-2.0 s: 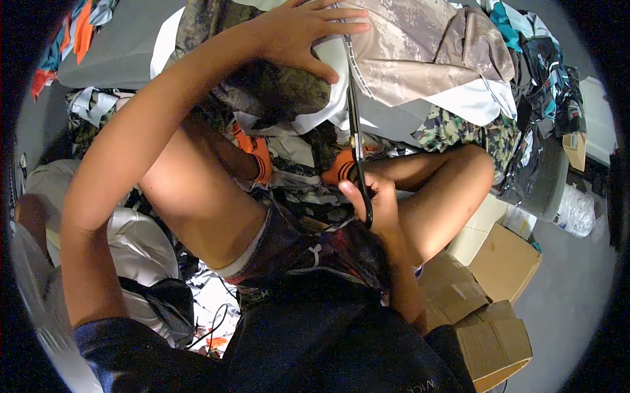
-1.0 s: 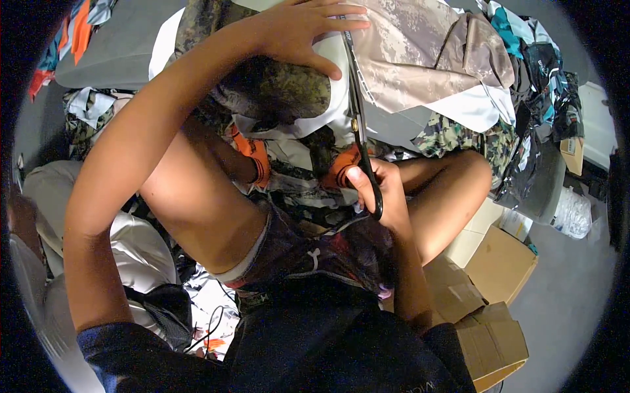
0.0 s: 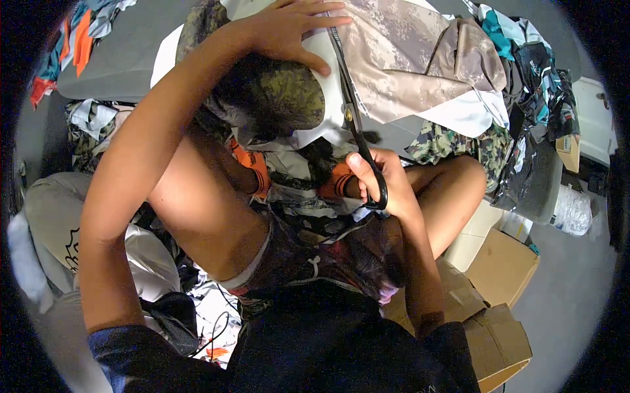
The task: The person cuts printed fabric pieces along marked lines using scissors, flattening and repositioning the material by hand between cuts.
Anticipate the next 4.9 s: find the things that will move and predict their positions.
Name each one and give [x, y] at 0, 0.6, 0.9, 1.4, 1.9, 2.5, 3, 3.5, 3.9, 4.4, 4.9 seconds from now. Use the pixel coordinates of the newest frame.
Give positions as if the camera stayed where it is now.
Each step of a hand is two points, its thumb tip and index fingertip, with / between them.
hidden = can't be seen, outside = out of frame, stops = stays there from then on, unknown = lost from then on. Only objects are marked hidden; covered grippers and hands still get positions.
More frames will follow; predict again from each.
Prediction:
large black scissors: [351, 116] [351, 116] [352, 117] [447, 92] [447, 88] [381, 159] [366, 138] [363, 131] [362, 131] [362, 133] [364, 141]
beige camouflage fabric piece: [425, 67] [425, 67] [425, 67] [421, 64] [408, 70] [420, 71] stops
olive camouflage fabric piece: [268, 88] [268, 89] [270, 88] [262, 91] [255, 87] [263, 95] [270, 103] stops
left hand: [327, 75]/[350, 20] [325, 75]/[347, 18] [326, 76]/[347, 17] [331, 93]/[357, 43] [295, 61]/[296, 2] unknown
right hand: [349, 157]/[358, 181] [349, 155]/[357, 179] [347, 159]/[358, 182] [422, 115]/[421, 133] [439, 109]/[445, 115] [378, 207]/[378, 210] [360, 186]/[363, 192] [360, 175]/[371, 192] [360, 174]/[372, 192] [358, 177]/[370, 196] [366, 178]/[376, 200]

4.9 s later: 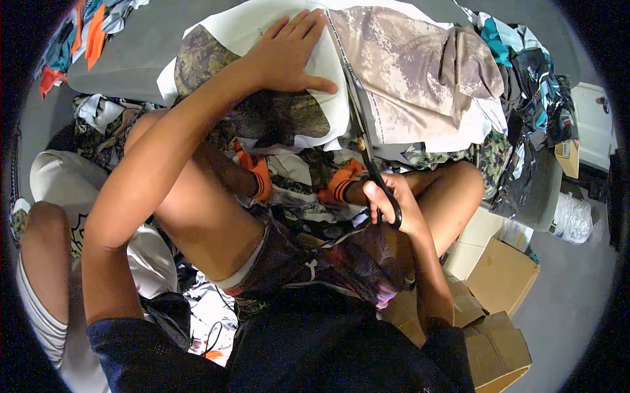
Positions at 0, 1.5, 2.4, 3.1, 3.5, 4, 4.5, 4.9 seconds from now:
large black scissors: [363, 144] [356, 123] [355, 107] [358, 125] [357, 106] [357, 101] [358, 116] [350, 91]
olive camouflage fabric piece: [272, 106] [272, 106] [269, 91] stops
left hand: [330, 88]/[326, 19] [328, 89]/[329, 21] [321, 67]/[328, 18] [318, 70]/[324, 14] [317, 73]/[324, 11] [320, 73]/[323, 10] [324, 70]/[319, 7] [314, 72]/[320, 7]
right hand: [365, 180]/[374, 202] [355, 165]/[369, 189] [356, 144]/[372, 171] [363, 167]/[371, 189] [361, 147]/[376, 174] [358, 139]/[375, 166] [362, 151]/[377, 178] [352, 128]/[368, 157]

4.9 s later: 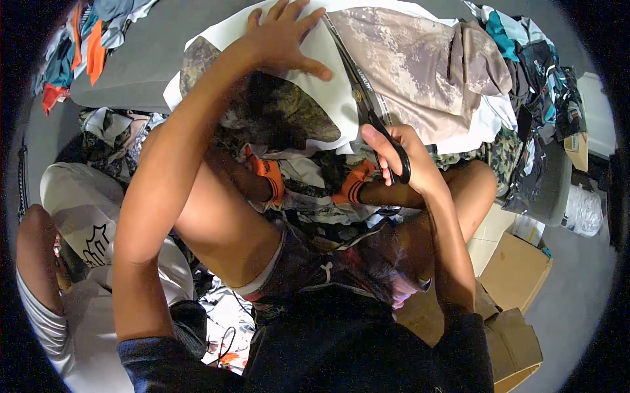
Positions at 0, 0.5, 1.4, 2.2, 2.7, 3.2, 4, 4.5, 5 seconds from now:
large black scissors: [360, 95] [367, 105] [356, 83] [354, 76] [354, 80] [350, 76] [344, 69] stops
right hand: [364, 133]/[381, 161] [372, 144]/[387, 171] [362, 118]/[380, 151] [361, 102]/[378, 138] [362, 110]/[378, 143] unknown

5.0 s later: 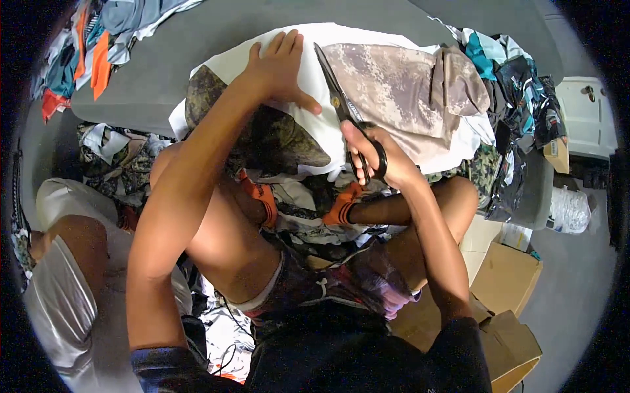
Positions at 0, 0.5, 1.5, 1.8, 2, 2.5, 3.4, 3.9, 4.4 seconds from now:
large black scissors: [339, 102] [331, 84] [330, 83] [332, 84] [347, 114] [422, 152] [399, 149] [393, 145] [389, 150]
olive camouflage fabric piece: [276, 128] [276, 128] [275, 136] [272, 139] [288, 141] [281, 127] stops
left hand: [313, 112]/[297, 37] [310, 105]/[297, 40] [299, 50]/[296, 50] [294, 54]/[291, 53] [310, 72]/[313, 48] [322, 326]/[337, 303] [318, 321]/[326, 319] [318, 323]/[330, 323] [309, 313]/[326, 319]
right hand: [345, 126]/[357, 162] [329, 102]/[350, 138] [322, 98]/[346, 135] [319, 100]/[343, 135] [339, 134]/[357, 163] [414, 167]/[409, 191] [382, 170]/[388, 190] [377, 172]/[387, 190] [376, 173]/[390, 191]

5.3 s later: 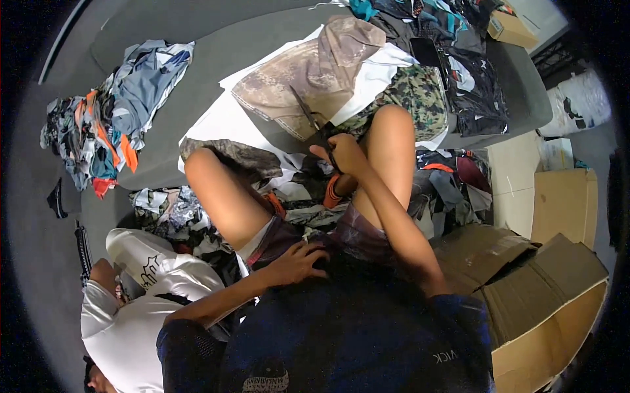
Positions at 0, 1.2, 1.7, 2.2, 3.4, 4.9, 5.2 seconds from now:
large black scissors: [317, 128] [316, 128] [343, 114] [392, 104] [335, 71] [348, 83] [348, 83]
beige camouflage fabric piece: [327, 81] [327, 81] [331, 75] [245, 53] [162, 89] stops
olive camouflage fabric piece: [236, 149] [236, 149] [236, 149] [236, 149] [231, 122] [274, 128] [280, 119]
left hand: [311, 276]/[329, 270] [305, 276]/[317, 279] [336, 147]/[337, 133] [127, 83]/[111, 87] [231, 55]/[229, 53] [237, 125]/[223, 107] [220, 117]/[212, 118]
right hand: [313, 151]/[340, 157] [316, 151]/[338, 159] [331, 128]/[339, 137] [360, 132]/[358, 142] [340, 92]/[352, 77] [348, 21]/[343, 33] [348, 20]/[340, 34]

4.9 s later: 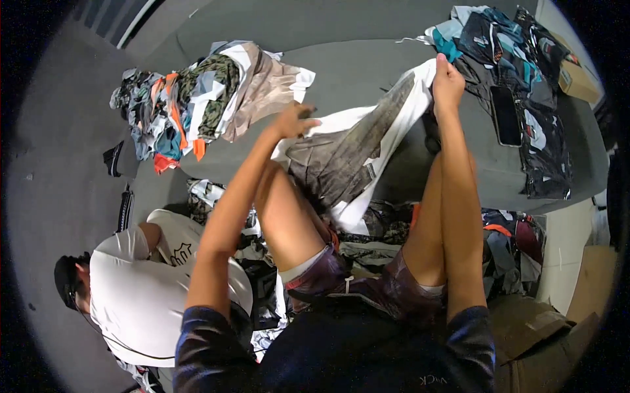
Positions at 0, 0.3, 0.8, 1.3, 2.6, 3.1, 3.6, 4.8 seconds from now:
large black scissors: [430, 128] [430, 128] [430, 128] [430, 128] [430, 128] hidden hidden [425, 111]
olive camouflage fabric piece: [349, 152] [357, 145] [312, 108] [344, 131] hidden [339, 121] [335, 111] [322, 109]
left hand: [311, 143]/[300, 122] [296, 132]/[287, 131] [240, 17]/[227, 21] [328, 126]/[313, 112] unknown
right hand: [433, 58]/[427, 70] [433, 56]/[425, 70] [426, 58]/[417, 61] [402, 77]/[405, 71] unknown

